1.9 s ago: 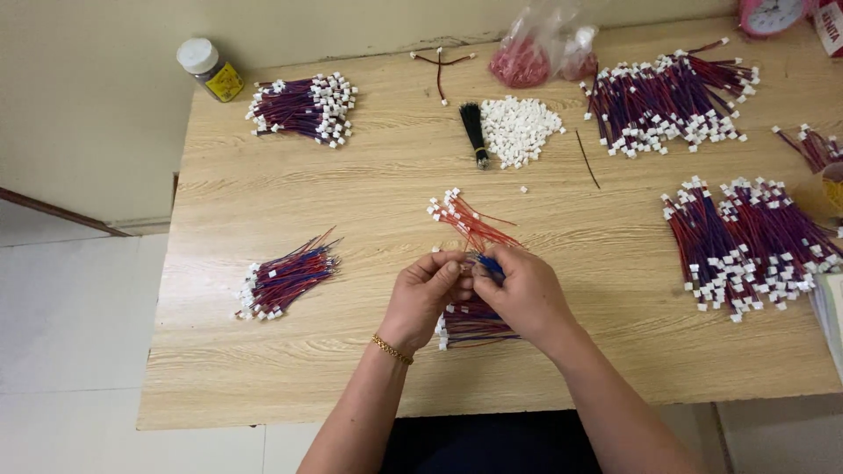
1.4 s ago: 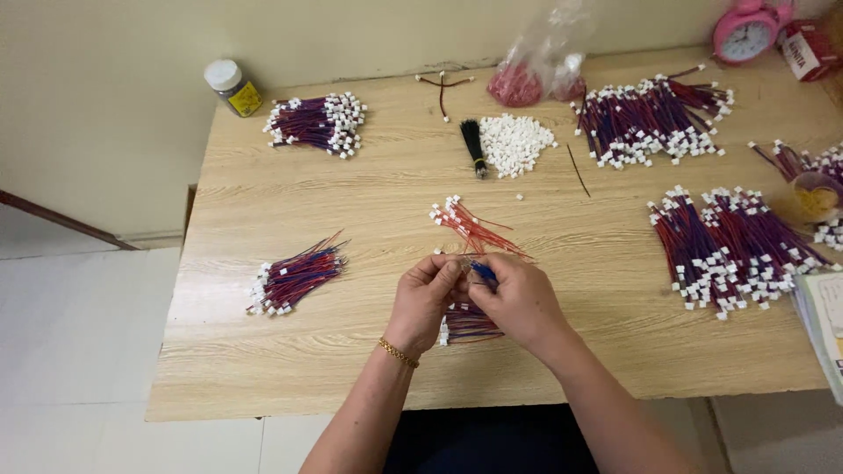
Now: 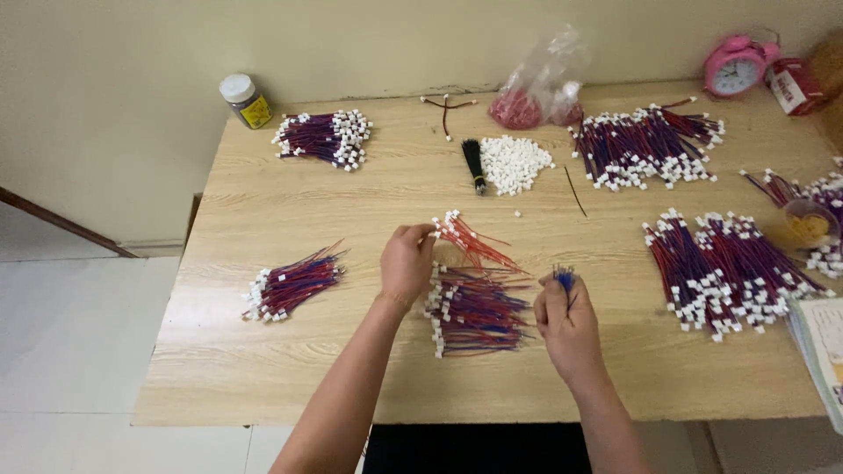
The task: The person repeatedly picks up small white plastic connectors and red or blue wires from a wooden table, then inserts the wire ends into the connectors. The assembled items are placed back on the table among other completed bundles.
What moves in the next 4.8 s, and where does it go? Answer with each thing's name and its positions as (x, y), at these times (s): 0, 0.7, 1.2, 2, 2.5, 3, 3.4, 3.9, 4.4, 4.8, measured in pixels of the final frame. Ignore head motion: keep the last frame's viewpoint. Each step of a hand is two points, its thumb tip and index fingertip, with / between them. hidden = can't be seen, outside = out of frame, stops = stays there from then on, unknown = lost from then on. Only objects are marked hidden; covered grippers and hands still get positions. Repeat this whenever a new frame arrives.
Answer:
bunch of blue wires: (564, 280) (558, 269) (522, 290) (494, 316) (494, 301) (510, 290) (502, 288) (507, 276) (581, 257) (558, 263)
red wire with white connector: hidden (473, 239) (484, 289) (493, 295) (466, 300) (474, 292) (475, 289) (476, 288) hidden hidden
left hand: (432, 237)/(433, 230) (446, 223)/(445, 214) (480, 294)/(481, 279) (443, 306)/(449, 301) (453, 303)/(457, 286) (465, 293)/(469, 281) (467, 289)/(471, 279) (458, 288)/(462, 279) (431, 225)/(435, 211) (437, 221)/(444, 224)
right hand: (554, 282)/(539, 286) (534, 269)/(529, 275) (503, 294)/(500, 296) (467, 316)/(469, 315) (475, 306)/(477, 299) (489, 296)/(489, 290) (486, 297)/(489, 285) (499, 274)/(490, 285) (569, 256)/(554, 256) (544, 264)/(537, 268)

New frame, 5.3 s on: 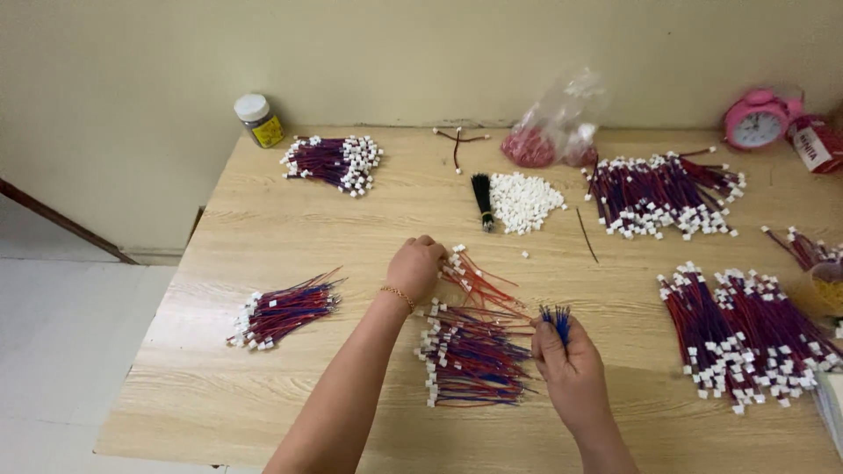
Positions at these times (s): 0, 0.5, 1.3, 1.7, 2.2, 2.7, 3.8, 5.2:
bunch of blue wires: (558, 324) (539, 315) (513, 329) (509, 339) (503, 345) (512, 338) (503, 342) (560, 306)
red wire with white connector: hidden (460, 251) (508, 317) (506, 320) (492, 325) (473, 324) (475, 332) hidden
left hand: (430, 263)/(446, 259) (425, 260)/(434, 253) (469, 326)/(471, 322) (471, 331)/(474, 318) (466, 333)/(468, 321) (453, 326)/(464, 319) (460, 329)/(471, 322) (460, 286)/(466, 279)
right hand: (542, 327)/(531, 328) (516, 313)/(512, 304) (494, 328)/(491, 337) (480, 332)/(484, 334) (476, 342)/(477, 342) (489, 334)/(486, 333) (485, 345)/(488, 334) (547, 306)/(535, 311)

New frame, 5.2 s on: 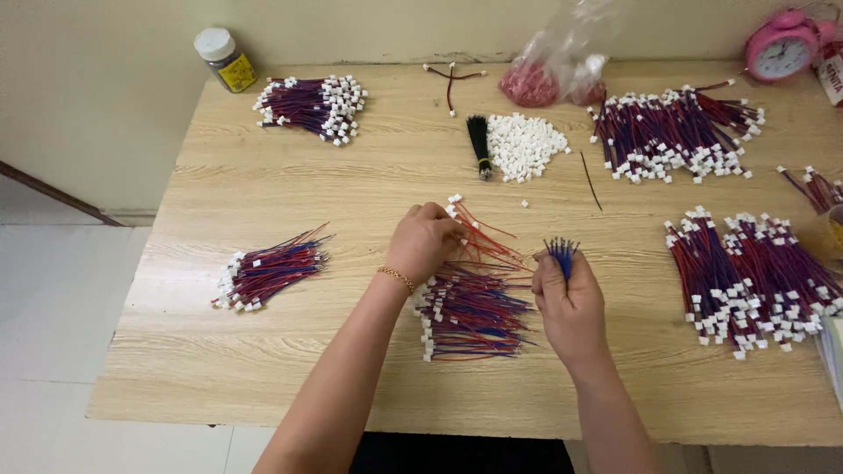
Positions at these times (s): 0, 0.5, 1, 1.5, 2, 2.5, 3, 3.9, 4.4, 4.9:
bunch of blue wires: (562, 258) (554, 262) (551, 274) (517, 294) (514, 306) (512, 304) (507, 306) (502, 306) (497, 307) (482, 305)
red wire with white connector: hidden hidden (474, 226) (517, 284) (481, 290) (472, 295) (474, 294) (472, 295) (473, 295) (467, 302)
left hand: (455, 240)/(461, 233) (443, 226)/(443, 224) (433, 214)/(431, 207) (476, 295)/(478, 283) (459, 291)/(461, 283) (459, 290)/(469, 286) (458, 289)/(470, 287) (456, 290)/(467, 288) (458, 290)/(468, 287) (460, 297)/(467, 295)
right hand: (549, 259)/(536, 264) (542, 261)/(529, 266) (532, 272)/(527, 271) (498, 290)/(491, 286) (486, 296)/(487, 296) (487, 303)/(489, 301) (487, 306)/(486, 305) (489, 306)/(488, 307) (483, 309)/(485, 310) (468, 311)/(475, 302)

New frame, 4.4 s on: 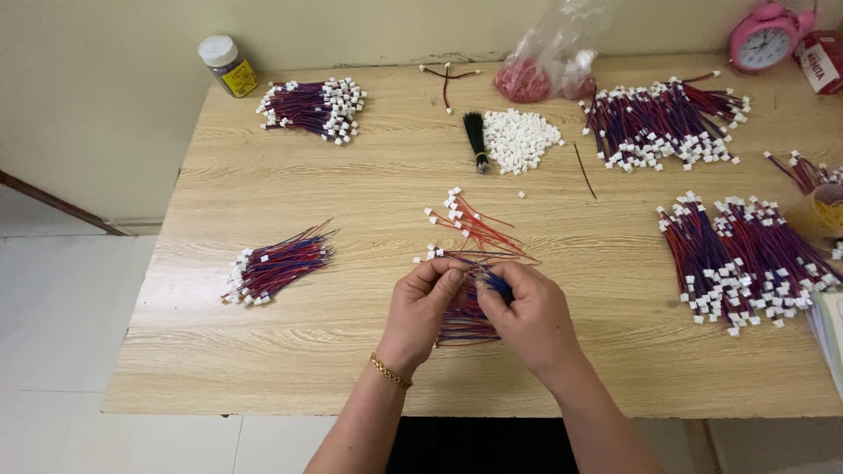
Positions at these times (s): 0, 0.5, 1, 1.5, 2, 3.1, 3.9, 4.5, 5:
bunch of blue wires: (495, 283) (481, 284) (573, 239) (536, 248) (522, 265) (497, 286) (489, 286) (481, 287) (587, 239)
red wire with white connector: hidden hidden hidden (484, 234) (478, 249) (473, 282) (469, 282) (465, 286) (470, 275)
left hand: (457, 271)/(467, 268) (460, 278)/(466, 277) (435, 257)/(431, 248) (454, 220)/(459, 216) (448, 247)/(449, 240) (460, 282)/(465, 272) (457, 284)/(462, 275) (459, 285)/(463, 278) (428, 276)/(427, 264)
right hand: (482, 285)/(484, 287) (468, 289)/(474, 281) (558, 237)/(543, 239) (528, 242)/(524, 266) (498, 266)/(499, 264) (479, 288)/(485, 286) (477, 293)/(478, 285) (475, 293)/(476, 288) (566, 237)/(551, 237)

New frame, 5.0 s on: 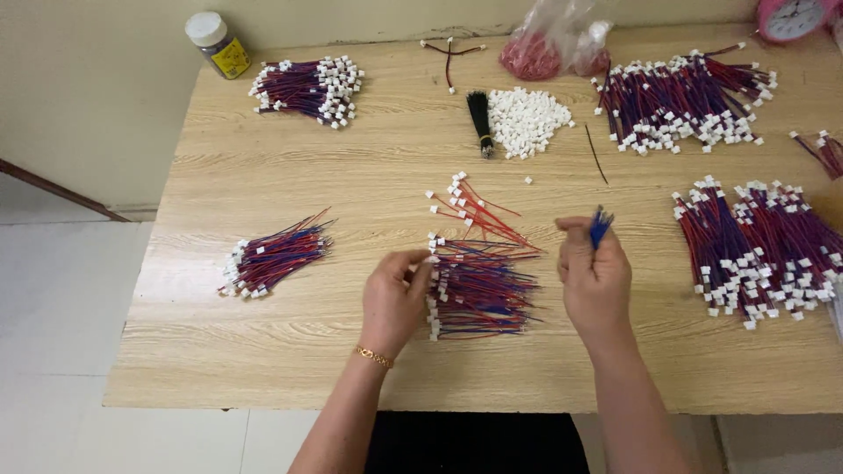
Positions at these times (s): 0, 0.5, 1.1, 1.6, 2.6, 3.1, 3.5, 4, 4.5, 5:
bunch of blue wires: (599, 229) (558, 244) (537, 256) (500, 276) (497, 274) (486, 273) (488, 273) (490, 275) (485, 278) (539, 244)
red wire with white connector: hidden (497, 227) (513, 214) (507, 259) (490, 257) (488, 261) (469, 271) (469, 274) (470, 275) (483, 269)
left hand: (430, 266)/(429, 254) (470, 217)/(473, 215) (464, 233)/(469, 222) (474, 269)/(473, 258) (459, 274)/(457, 256) (454, 272)/(456, 260) (454, 273)/(456, 259) (455, 277)/(455, 262) (463, 277)/(458, 263) (452, 271)/(448, 254)
right hand: (576, 227)/(560, 227) (544, 242)/(540, 251) (520, 254)/(514, 263) (484, 274)/(480, 286) (481, 271)/(486, 265) (479, 282)/(481, 269) (481, 281)/(483, 269) (483, 281)/(483, 274) (481, 280)/(482, 275) (526, 237)/(512, 251)

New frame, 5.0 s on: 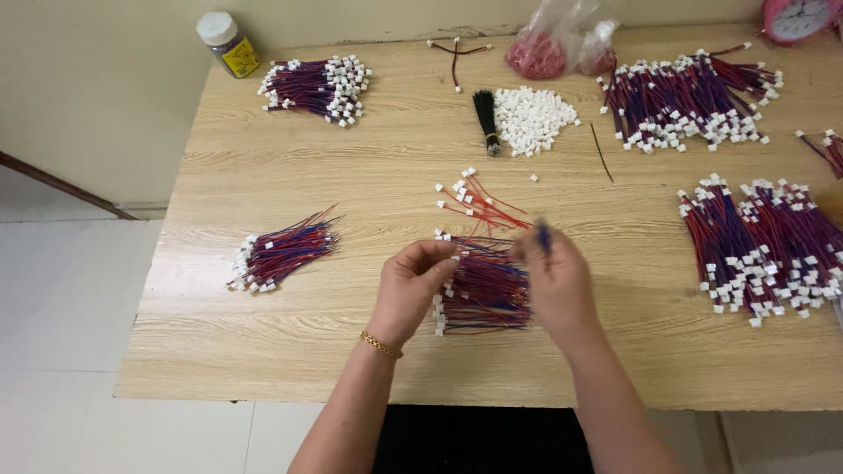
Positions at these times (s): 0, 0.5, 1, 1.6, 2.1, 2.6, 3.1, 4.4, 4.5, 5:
bunch of blue wires: (543, 238) (547, 223) (544, 239) (511, 267) (503, 278) (492, 278) (588, 222) (513, 248) (510, 251) (504, 258)
red wire with white connector: hidden (495, 217) (500, 205) (508, 262) (473, 275) (471, 277) (479, 265) hidden hidden hidden
red wire with white connector: hidden hidden hidden hidden hidden hidden hidden (477, 242) (492, 256) (489, 264)
left hand: (457, 266)/(453, 249) (466, 218)/(468, 206) (463, 208)/(463, 197) (467, 271)/(470, 260) (458, 275)/(463, 263) (468, 281)/(472, 271) (435, 262)/(439, 252) (457, 238)/(461, 228) (482, 260)/(485, 250) (477, 267)/(482, 265)
right hand: (530, 231)/(516, 245) (538, 229)/(530, 247) (520, 243)/(521, 246) (492, 270)/(499, 270) (483, 278)/(483, 277) (475, 283)/(480, 278) (569, 224)/(553, 232) (509, 257)/(497, 263) (504, 263)/(496, 270) (501, 265)/(492, 267)

